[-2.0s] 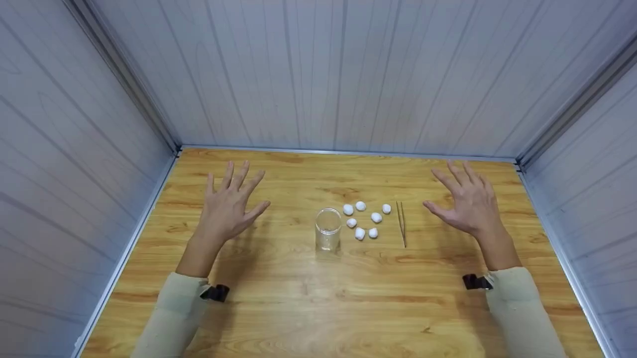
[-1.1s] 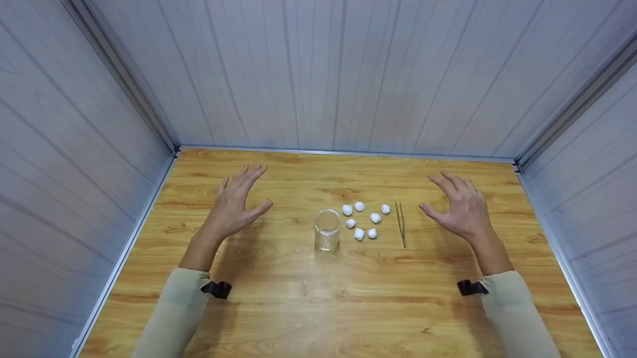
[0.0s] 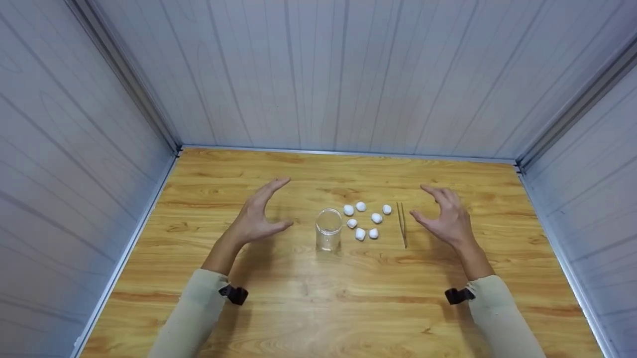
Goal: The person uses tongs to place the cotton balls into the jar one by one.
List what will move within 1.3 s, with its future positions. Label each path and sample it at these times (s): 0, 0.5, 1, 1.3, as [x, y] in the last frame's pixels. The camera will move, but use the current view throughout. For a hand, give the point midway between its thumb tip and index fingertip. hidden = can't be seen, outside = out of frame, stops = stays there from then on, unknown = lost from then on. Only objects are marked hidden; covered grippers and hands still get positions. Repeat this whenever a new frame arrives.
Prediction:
left hand: [288, 199] [299, 209] [306, 215] [314, 219]
right hand: [413, 199] [408, 204] [404, 209] [401, 213]

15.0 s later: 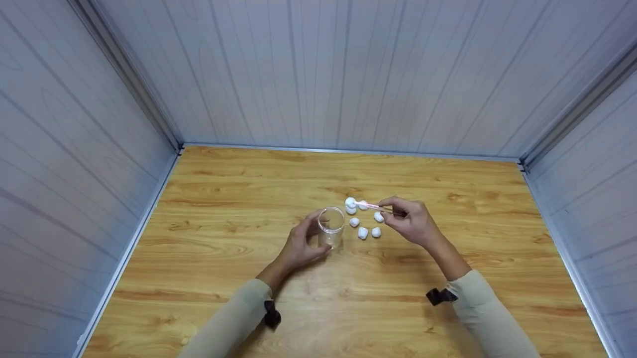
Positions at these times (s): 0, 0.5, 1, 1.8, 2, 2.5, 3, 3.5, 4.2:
metal tweezers: [374, 208] [365, 213] [361, 214] [371, 210] [377, 210] [391, 207] [400, 203] [400, 206] [400, 216]
white cotton ball: [350, 202] [340, 209] [330, 236] stops
right hand: [376, 209] [366, 213] [361, 214] [370, 212] [373, 211] [387, 208] [396, 204] [397, 207] [396, 216]

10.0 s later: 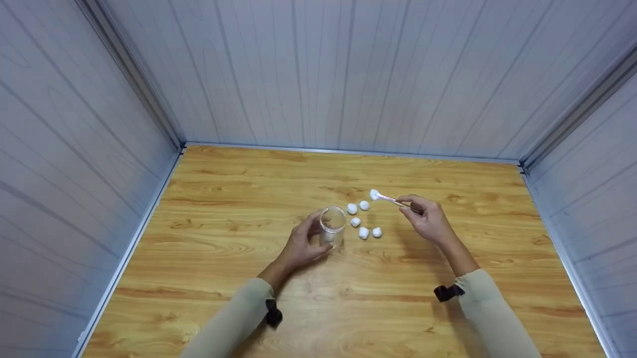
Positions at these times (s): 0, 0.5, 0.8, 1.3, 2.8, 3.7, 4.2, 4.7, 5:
metal tweezers: [397, 202] [385, 203] [378, 204] [367, 208] [367, 210] [387, 198] [390, 194] [392, 195] [394, 202]
white cotton ball: [374, 194] [362, 195] [355, 198] [343, 203] [332, 229] stops
right hand: [393, 203] [383, 204] [376, 206] [365, 210] [365, 211] [383, 199] [385, 194] [388, 196] [388, 199]

